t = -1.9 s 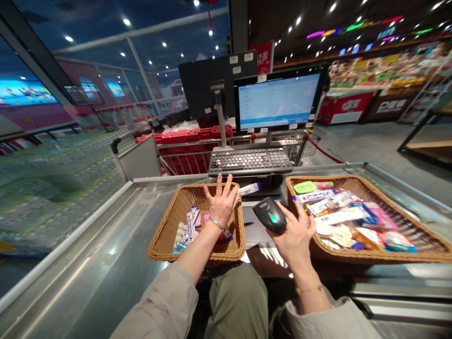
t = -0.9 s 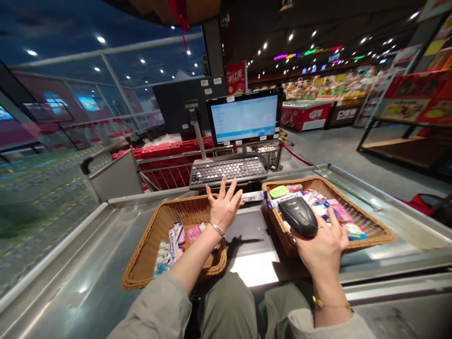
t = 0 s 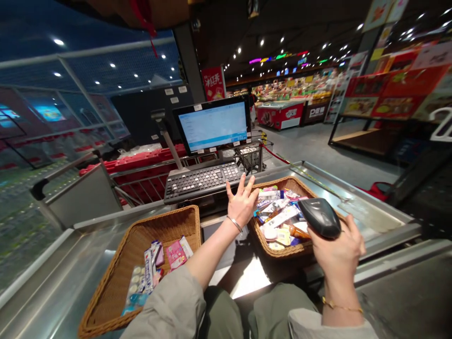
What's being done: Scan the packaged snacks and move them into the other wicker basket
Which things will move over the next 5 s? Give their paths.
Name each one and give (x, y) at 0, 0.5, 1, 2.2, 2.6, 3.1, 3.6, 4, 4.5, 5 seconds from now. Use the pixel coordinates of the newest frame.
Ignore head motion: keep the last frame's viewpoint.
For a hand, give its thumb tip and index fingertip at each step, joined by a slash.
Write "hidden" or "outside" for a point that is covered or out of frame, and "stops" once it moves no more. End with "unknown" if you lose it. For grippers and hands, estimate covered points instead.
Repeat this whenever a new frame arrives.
black handheld barcode scanner: (320, 218) (326, 217) (290, 210) (229, 222) (230, 223) (230, 223) (228, 225) (224, 228) (219, 232) (218, 234)
white and blue candy stick pack: (186, 248) (186, 248) (186, 248) (186, 248) (186, 248) (180, 258) (163, 239) (163, 226) (178, 221) (181, 222)
left hand: (258, 198)/(259, 192) (271, 195)/(271, 182) (235, 218)/(233, 202) (187, 248)/(193, 249) (191, 248)/(191, 249) (184, 246)/(185, 249) (161, 240)/(170, 231) (166, 235)/(173, 221) (178, 230)/(185, 216) (181, 231)/(188, 217)
right hand: (307, 222)/(321, 216) (313, 222)/(325, 217) (280, 219)/(294, 205) (226, 231)/(231, 221) (228, 231)/(232, 222) (228, 232)/(232, 223) (227, 235)/(230, 224) (224, 238)/(226, 226) (221, 241)/(220, 230) (220, 241)/(220, 234)

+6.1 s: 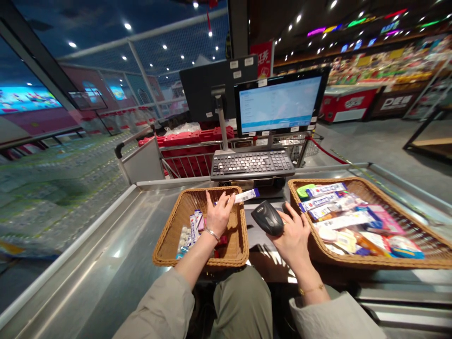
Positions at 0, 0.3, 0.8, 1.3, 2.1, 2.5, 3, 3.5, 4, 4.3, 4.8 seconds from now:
black handheld barcode scanner: (268, 218) (277, 216) (297, 215) (327, 216) (380, 227) (409, 233) (421, 238) (401, 233) (353, 219) (307, 213) (287, 215)
white and blue candy stick pack: (246, 196) (247, 196) (257, 194) (276, 191) (316, 191) (326, 192) (341, 197) (322, 200) stops
left hand: (226, 205)/(236, 194) (227, 204)/(236, 194) (237, 202)/(246, 193) (256, 198)/(265, 190) (299, 195)/(308, 187) (311, 197)/(319, 187) (335, 192)/(346, 184) (320, 205)/(327, 189) (266, 217)/(267, 197) (232, 216)/(234, 200) (218, 235)/(220, 220)
right hand: (270, 225)/(269, 217) (278, 225)/(279, 214) (295, 224)/(299, 216) (321, 224)/(327, 219) unknown

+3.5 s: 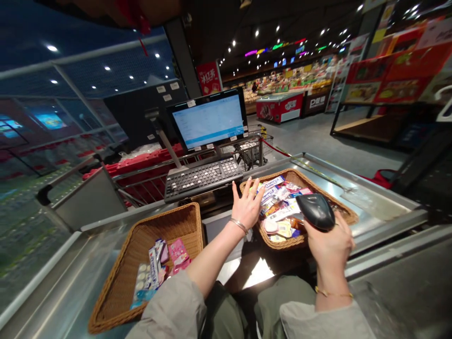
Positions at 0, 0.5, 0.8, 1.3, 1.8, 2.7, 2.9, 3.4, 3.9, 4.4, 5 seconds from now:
black handheld barcode scanner: (316, 211) (281, 210) (250, 215) (236, 221) (236, 221) (239, 222) (240, 222) (239, 222) (235, 224) (232, 225) (232, 227)
pink snack packet: (183, 268) (183, 268) (183, 268) (183, 268) (187, 271) (189, 260) (189, 260) (187, 249) (179, 230) (179, 218) (194, 210)
left hand: (262, 203)/(265, 187) (221, 228)/(219, 208) (192, 238)/(191, 220) (184, 262)/(185, 244) (191, 273)/(194, 268) (183, 265)/(185, 257) (184, 263)/(186, 253) (183, 252)/(185, 244) (176, 235)/(177, 228) (179, 223)/(177, 217) (194, 216)/(191, 211)
right hand: (304, 217)/(317, 213) (270, 219)/(283, 213) (243, 226)/(252, 217) (234, 232)/(239, 226) (234, 233)/(239, 227) (236, 232)/(242, 224) (237, 232)/(242, 225) (236, 232)/(241, 225) (233, 234)/(238, 225) (232, 233)/(234, 221) (232, 234)/(234, 225)

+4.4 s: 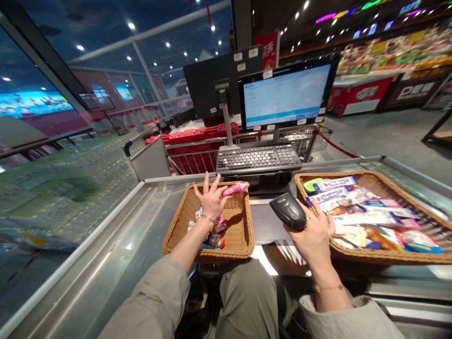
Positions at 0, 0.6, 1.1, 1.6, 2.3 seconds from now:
pink snack packet: (235, 189) (252, 185) (260, 186) stops
left hand: (229, 194)/(227, 189) (245, 192)/(243, 186) (253, 191)/(251, 186) stops
right hand: (287, 219)/(291, 208) (287, 219)/(290, 212) (285, 221)/(287, 214) (287, 223)/(286, 217) (288, 224)/(284, 217)

